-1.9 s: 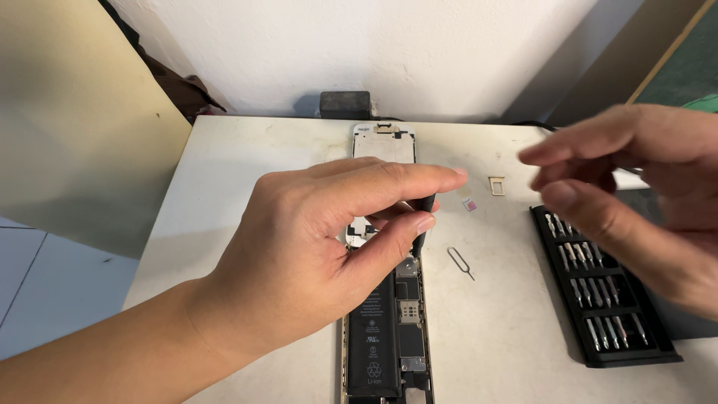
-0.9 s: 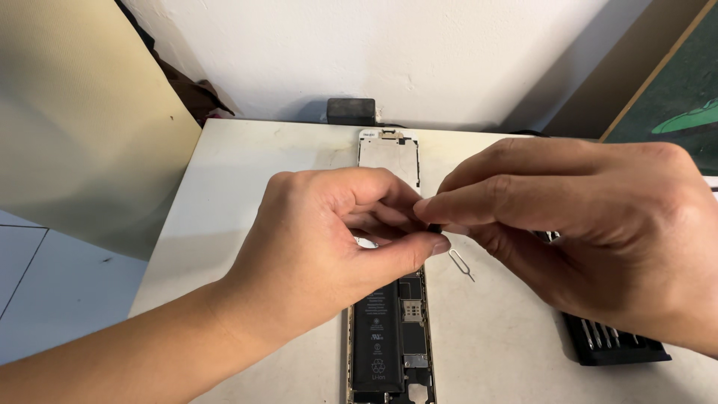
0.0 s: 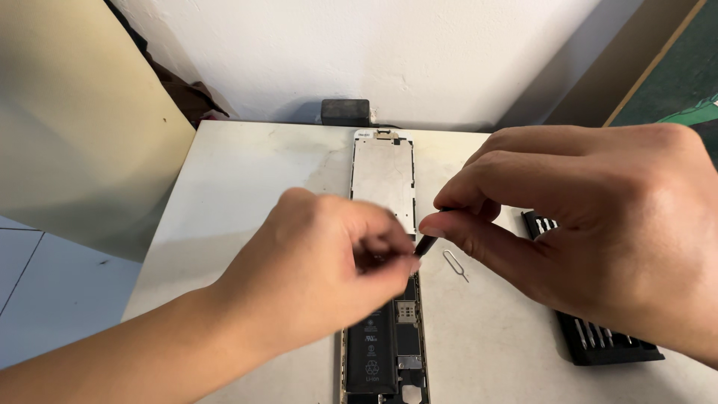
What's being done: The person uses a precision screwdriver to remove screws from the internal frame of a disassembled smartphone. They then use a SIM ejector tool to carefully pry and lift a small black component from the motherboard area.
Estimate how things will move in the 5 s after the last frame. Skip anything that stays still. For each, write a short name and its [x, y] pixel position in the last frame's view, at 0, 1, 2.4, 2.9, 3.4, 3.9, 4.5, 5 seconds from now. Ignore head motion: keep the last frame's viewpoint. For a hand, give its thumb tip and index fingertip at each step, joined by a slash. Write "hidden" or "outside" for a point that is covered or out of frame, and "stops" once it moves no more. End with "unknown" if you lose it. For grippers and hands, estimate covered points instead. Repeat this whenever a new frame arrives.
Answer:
black precision screwdriver: [429, 239] [418, 220] [426, 225] [429, 225] [426, 225] [424, 220] [432, 213] [440, 215]
left hand: [410, 264]/[410, 254] [395, 308]/[385, 283] [388, 335]/[383, 277] [386, 336]/[386, 277] [388, 335]/[385, 275] [386, 336]/[384, 279] [391, 344]/[387, 272] [391, 352]/[369, 275]
right hand: [438, 224]/[468, 212] [420, 202]/[417, 177] [448, 226]/[455, 203] [435, 233]/[457, 196] [434, 242]/[451, 203] [440, 244]/[443, 204] [449, 218]/[454, 166] [460, 222]/[463, 165]

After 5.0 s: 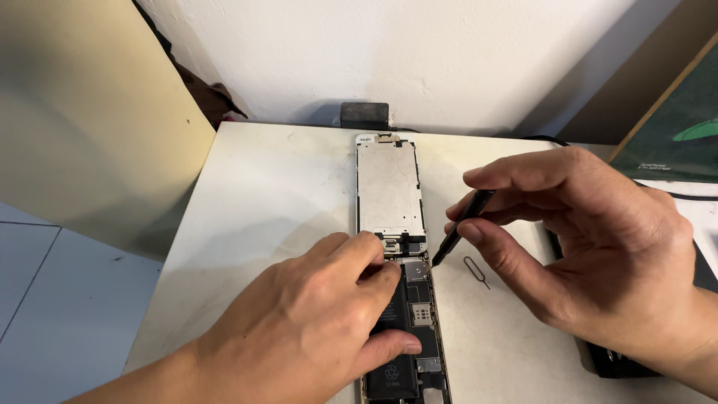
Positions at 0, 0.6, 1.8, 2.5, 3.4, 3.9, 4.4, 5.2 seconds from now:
black precision screwdriver: [460, 227] [460, 229] [415, 227] [411, 223] [409, 229] [406, 230] [413, 223] [439, 223]
right hand: [481, 234]/[486, 178] [479, 238]/[484, 183] [425, 235]/[421, 197] [412, 242]/[434, 214] [405, 252]/[431, 217] [407, 245]/[439, 223] [402, 236]/[439, 212] [454, 213]/[471, 186]

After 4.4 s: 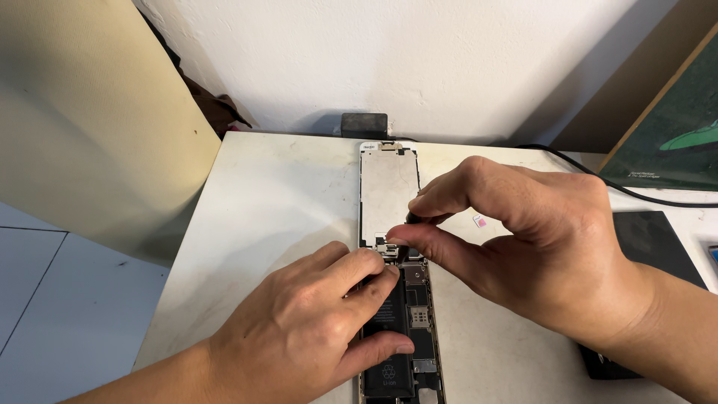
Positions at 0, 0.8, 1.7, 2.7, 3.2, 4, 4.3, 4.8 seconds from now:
black precision screwdriver: [411, 224] [436, 225] [433, 246] [434, 239] [436, 239] [512, 218] [510, 212] [508, 202]
left hand: [402, 354]/[385, 287] [402, 353]/[386, 280] [403, 356]/[387, 280] [404, 355]/[387, 282] [404, 355]/[390, 278] [403, 354]/[400, 286] [404, 357]/[390, 281] [403, 357]/[390, 287]
right hand: [400, 238]/[435, 214] [450, 215]/[466, 188] [457, 247]/[458, 238] [421, 248]/[457, 218] [446, 239]/[464, 205] [494, 197]/[481, 182] [426, 296]/[424, 275] [420, 291]/[430, 279]

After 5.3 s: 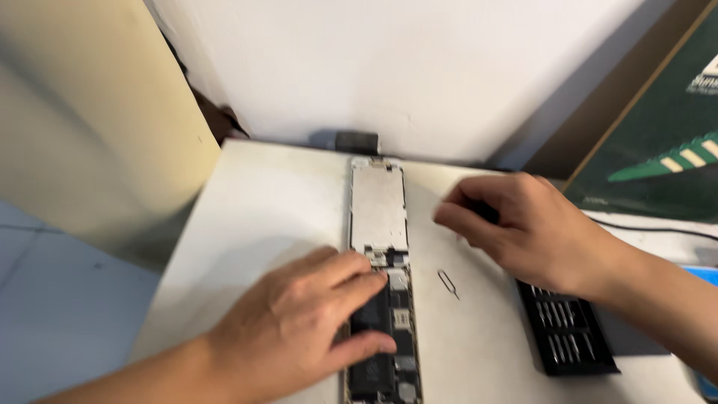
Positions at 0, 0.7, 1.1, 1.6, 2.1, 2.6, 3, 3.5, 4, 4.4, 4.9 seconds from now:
black precision screwdriver: [486, 212] [498, 292] [438, 254] [435, 258] [432, 261] [432, 265] [434, 264] [431, 264] [431, 265] [431, 264] [436, 258]
left hand: [390, 351]/[377, 283] [386, 360]/[386, 288] [388, 357]/[388, 295] [390, 356]/[390, 294] [389, 357]/[391, 294] [397, 293]/[396, 287] [409, 296]/[400, 290] [413, 294]/[398, 289] [411, 291]/[397, 286] [412, 290]/[401, 283] [416, 291]/[404, 281]
right hand: [442, 218]/[453, 229] [469, 266]/[462, 262] [443, 262]/[426, 235] [440, 264]/[424, 242] [437, 269]/[419, 242] [439, 276]/[428, 248] [440, 271]/[428, 243] [447, 272]/[420, 239] [446, 272]/[418, 229] [449, 269]/[425, 223] [463, 255]/[454, 227]

